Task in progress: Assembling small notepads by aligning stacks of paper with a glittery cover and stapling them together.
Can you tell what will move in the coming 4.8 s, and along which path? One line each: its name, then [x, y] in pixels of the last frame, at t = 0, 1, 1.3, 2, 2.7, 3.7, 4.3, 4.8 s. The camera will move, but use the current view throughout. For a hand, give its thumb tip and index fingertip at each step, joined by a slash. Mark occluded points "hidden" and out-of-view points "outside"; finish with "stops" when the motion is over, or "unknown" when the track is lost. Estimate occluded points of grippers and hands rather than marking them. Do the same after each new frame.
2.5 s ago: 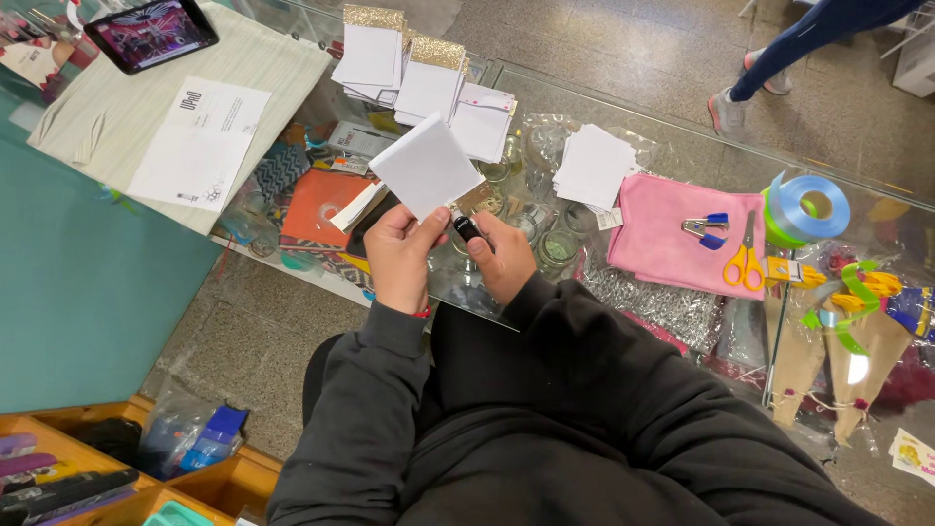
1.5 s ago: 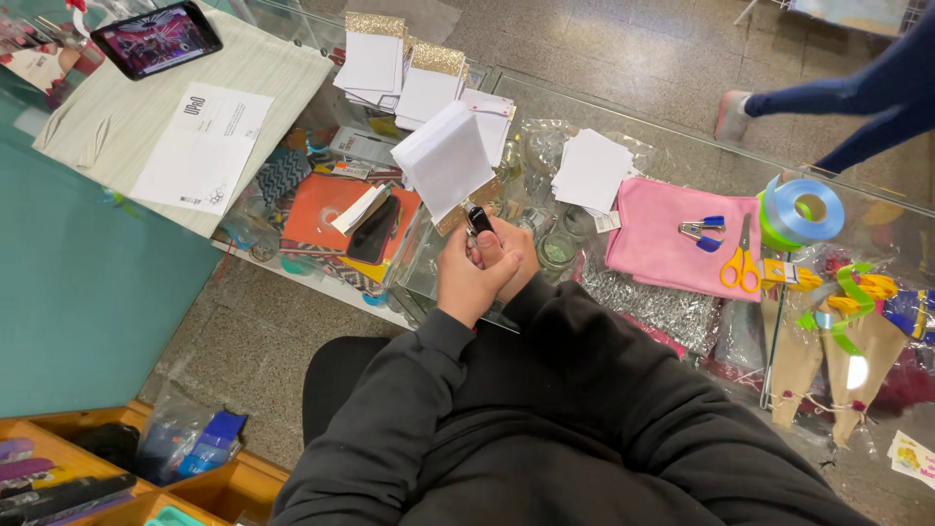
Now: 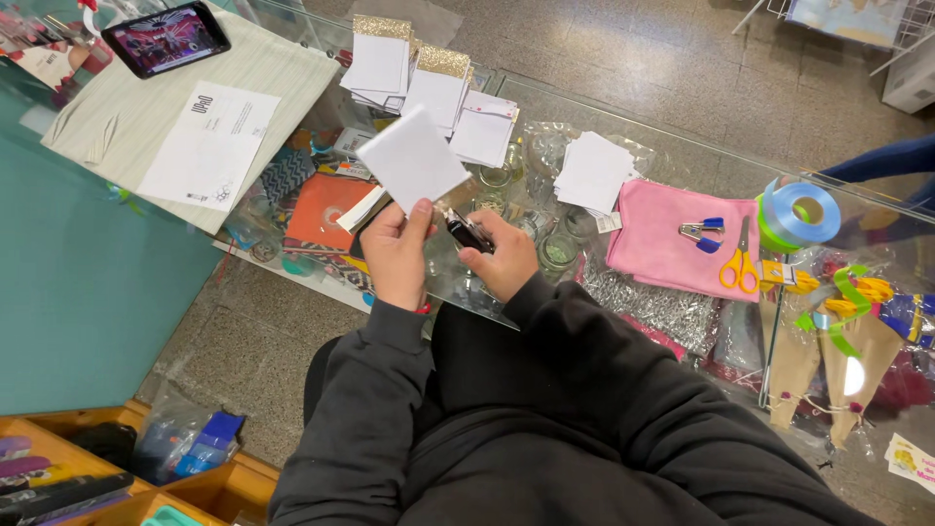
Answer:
white notepad with gold glitter cover: [413, 162] [404, 179] [417, 183] [452, 215] [486, 126] stops
black and silver stapler: [466, 232] [454, 246] [452, 245] [462, 246] stops
left hand: [427, 200]/[431, 203] [418, 208]/[407, 195] [422, 220]/[407, 199] [426, 226]/[442, 217] [491, 285]/[497, 284] stops
right hand: [455, 253]/[467, 229] [435, 270]/[469, 230] [436, 267]/[471, 229] [465, 232]/[465, 208] [497, 128]/[501, 132] [494, 177]/[503, 176] [589, 206]/[589, 190] [589, 194]/[587, 186]

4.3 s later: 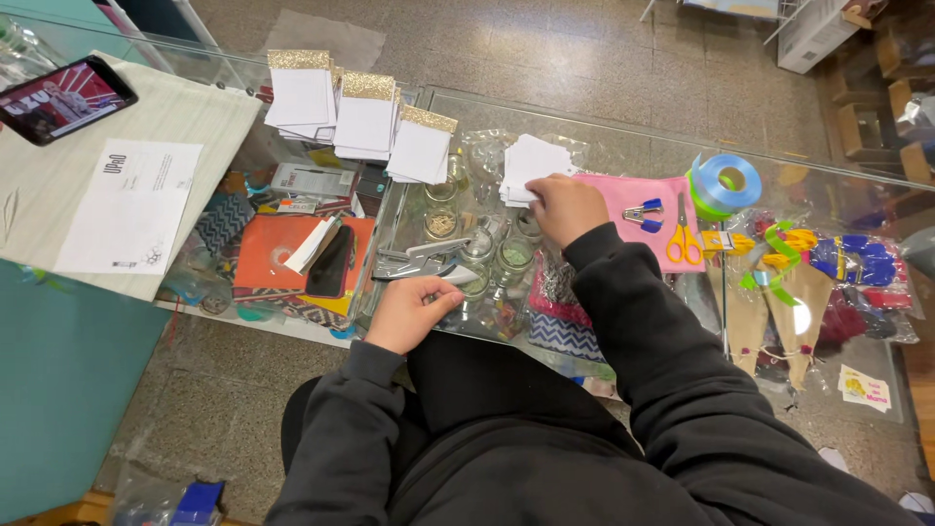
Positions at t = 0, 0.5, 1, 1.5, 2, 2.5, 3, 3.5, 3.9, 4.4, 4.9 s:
stack of white paper sheets: hidden hidden hidden hidden [530, 169] [499, 192] [426, 259] [439, 255] [447, 265] stops
left hand: [455, 297]/[460, 296] [455, 295]/[460, 294] [454, 296]/[459, 294] [454, 295]/[459, 295] [453, 297]/[457, 294] [454, 275]/[463, 274] [425, 256]/[426, 260] [432, 265]/[428, 255] [460, 276]/[452, 264] [459, 277]/[452, 262] [452, 280]/[447, 263]
right hand: [535, 206]/[531, 190] [532, 194]/[529, 187] [526, 202]/[528, 188] [523, 200]/[533, 192] [528, 195]/[534, 193] [517, 217]/[504, 202] [433, 328]/[426, 283] [450, 289]/[470, 220] [469, 269]/[458, 242] [463, 270]/[467, 268] [460, 267]/[465, 263]

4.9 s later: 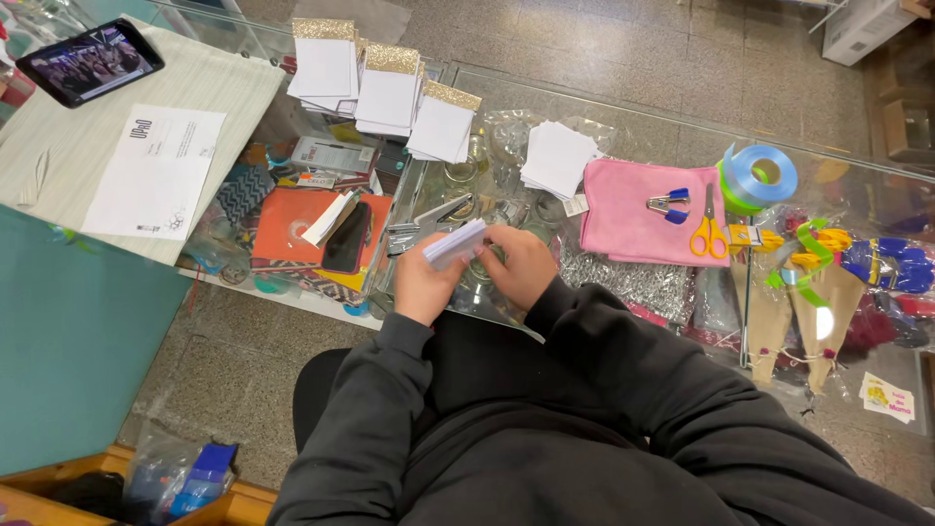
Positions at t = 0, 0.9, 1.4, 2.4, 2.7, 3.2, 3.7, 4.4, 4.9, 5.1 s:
right hand: [475, 247]/[480, 244] [543, 179]/[542, 167] [538, 182]/[544, 173] [525, 178]/[546, 169] [522, 175]/[544, 170] [532, 177]/[543, 169] [546, 175]/[543, 167] [540, 183]/[544, 171] [532, 181]/[535, 156] [544, 182]/[532, 167]

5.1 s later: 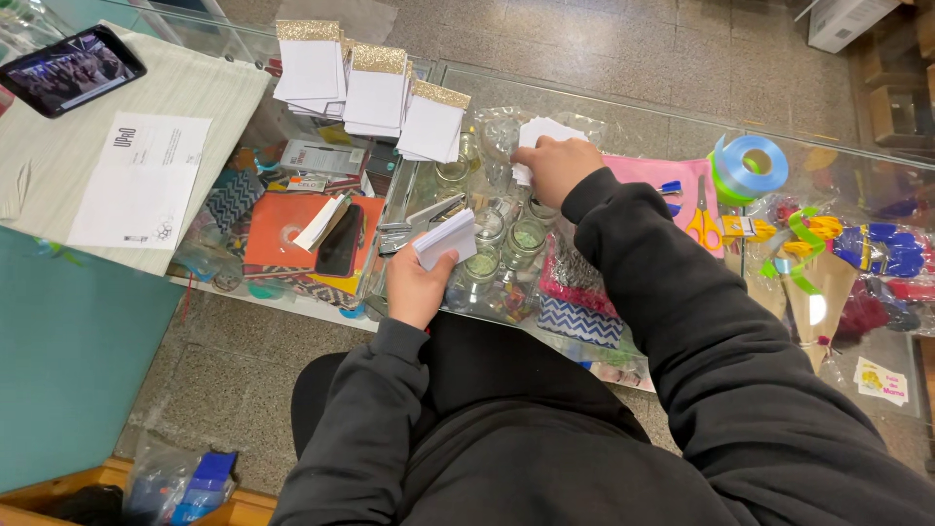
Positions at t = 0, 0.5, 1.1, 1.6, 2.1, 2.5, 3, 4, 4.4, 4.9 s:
stack of white paper sheets: [446, 237] [445, 238] [446, 239] [447, 240] [437, 232] [425, 244] [430, 242] [442, 249] stops
left hand: [454, 256]/[444, 241] [455, 255]/[445, 240] [454, 255]/[444, 240] [454, 256]/[444, 240] [448, 249]/[433, 240] [405, 228]/[407, 224] [443, 241]/[431, 236] [441, 267]/[447, 246] [434, 264]/[442, 245] [384, 250]/[402, 237]
right hand: [537, 178]/[525, 163] [526, 180]/[525, 161] [530, 179]/[528, 159] [527, 178]/[530, 159] [537, 150]/[533, 140] [445, 262]/[432, 256] [456, 250]/[468, 201] [461, 257]/[448, 232] [460, 253]/[452, 242] [462, 251]/[458, 246]

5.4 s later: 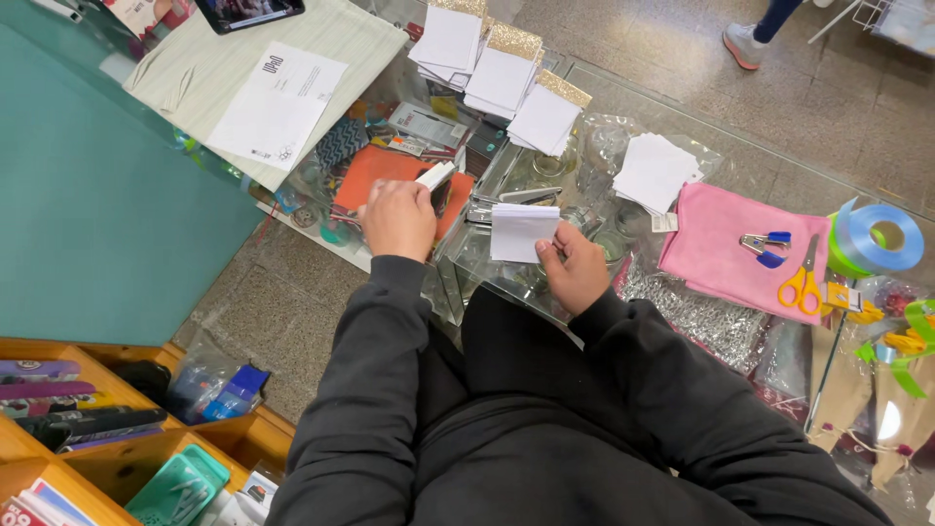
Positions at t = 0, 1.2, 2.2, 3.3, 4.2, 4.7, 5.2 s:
stack of white paper sheets: [523, 232] [521, 234] [522, 235] [525, 247] [535, 236] [556, 232] [531, 229]
folded cover strip with green print: hidden [442, 183] [468, 158] [527, 206] [546, 225] [556, 235] [533, 240]
left hand: [425, 193]/[424, 196] [425, 201]/[424, 201] [459, 163]/[472, 156] [521, 196]/[524, 203] [528, 218]/[519, 219] [543, 239]/[551, 227] [473, 226]/[495, 175]
right hand: [539, 243]/[539, 243] [539, 245]/[539, 244] [543, 247]/[542, 246] [539, 247]/[528, 231] [545, 240]/[553, 213] [558, 230]/[545, 247] [556, 228]/[547, 246]

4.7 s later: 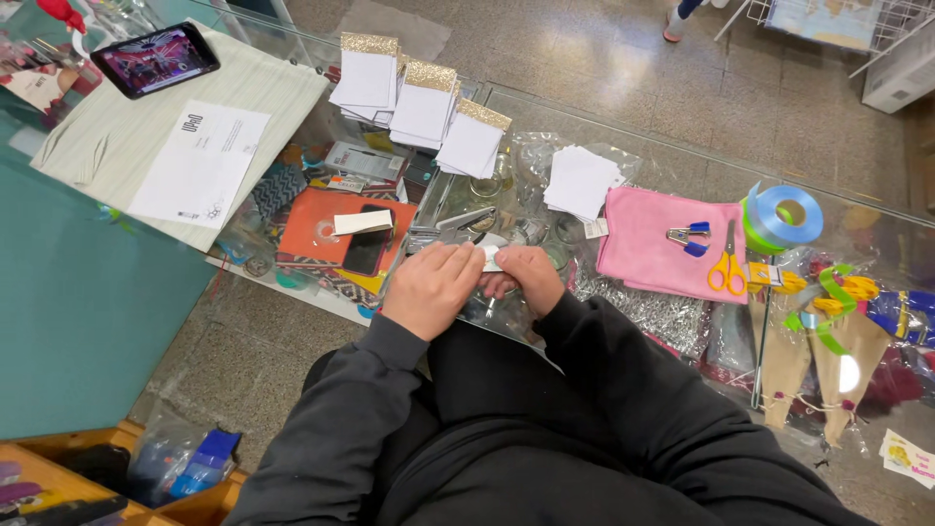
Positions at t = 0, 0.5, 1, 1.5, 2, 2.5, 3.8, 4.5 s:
stack of white paper sheets: [491, 256] [468, 255] [460, 261] [454, 239] [455, 241] [451, 246] [494, 277] [496, 280]
folded cover strip with green print: [491, 259] [471, 265] [464, 278] [459, 280] [461, 280] [455, 283] [493, 317] [495, 321]
left hand: [476, 266]/[482, 253] [405, 263]/[418, 212] [452, 261]/[428, 254] [449, 270]/[447, 264] [458, 278]/[453, 267] [456, 283]/[446, 265] [485, 306]/[485, 292] [488, 306]/[487, 291]
right hand: [495, 252]/[485, 270] [491, 251]/[486, 270] [480, 267]/[483, 291] [474, 269]/[479, 293] [472, 265]/[472, 280] [470, 268]/[472, 284] [514, 271]/[457, 238] [486, 290]/[460, 260]

